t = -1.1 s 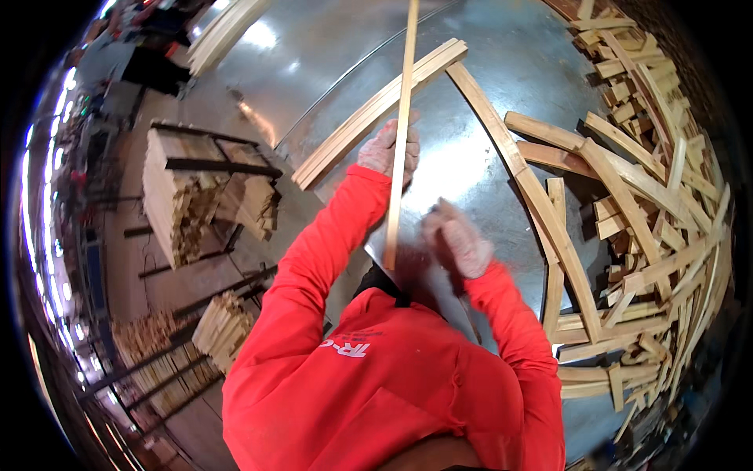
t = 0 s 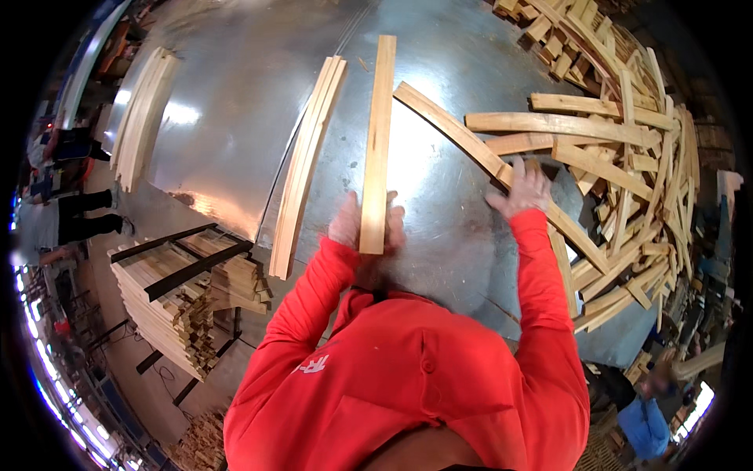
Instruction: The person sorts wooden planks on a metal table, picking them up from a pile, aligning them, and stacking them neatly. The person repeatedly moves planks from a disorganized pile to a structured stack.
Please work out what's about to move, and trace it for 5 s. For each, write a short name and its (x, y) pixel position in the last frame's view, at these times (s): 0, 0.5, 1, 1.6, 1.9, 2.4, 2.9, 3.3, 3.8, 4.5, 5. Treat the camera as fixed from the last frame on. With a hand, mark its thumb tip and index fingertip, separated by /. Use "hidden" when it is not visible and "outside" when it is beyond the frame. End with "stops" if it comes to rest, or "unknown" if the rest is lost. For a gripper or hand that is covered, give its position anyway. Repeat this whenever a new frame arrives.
curved wooden plank: (378, 144) (408, 48) outside hidden hidden hidden hidden hidden hidden hidden hidden
curved wooden plank: (473, 145) (513, 95) (482, 61) (391, 158) (390, 175) (321, 161) stops
curved wooden plank: (565, 224) (565, 224) (557, 188) (492, 222) (485, 184) (458, 185) (423, 63) hidden hidden hidden hidden
curved wooden plank: (602, 168) (602, 168) (602, 168) (602, 168) (602, 168) (602, 168) (602, 168) (587, 182) (512, 207) (379, 170) outside
curved wooden plank: (562, 268) (562, 268) (562, 268) (562, 268) (562, 268) (562, 268) (562, 268) (562, 268) (562, 268) (562, 268) (505, 242)
left hand: (354, 190)/(397, 201) (367, 124)/(361, 116) (409, 36)/(418, 38) (388, 135)/(400, 137) (401, 181)/(394, 178) (425, 228)/(421, 213) (394, 100)/(395, 85) (325, 162)/(279, 139) (308, 241)/(273, 213) (383, 267)/(371, 241) (331, 28)/(375, 39)
right hand: (496, 192)/(518, 157) (546, 189)/(564, 163) (531, 149)/(525, 143) (496, 229)/(475, 221) (497, 165)/(472, 161) (463, 186)/(479, 163) (512, 250)/(533, 239) (587, 197)/(575, 190) (501, 211)/(504, 190) (404, 230)/(413, 212) (495, 298)/(517, 281)

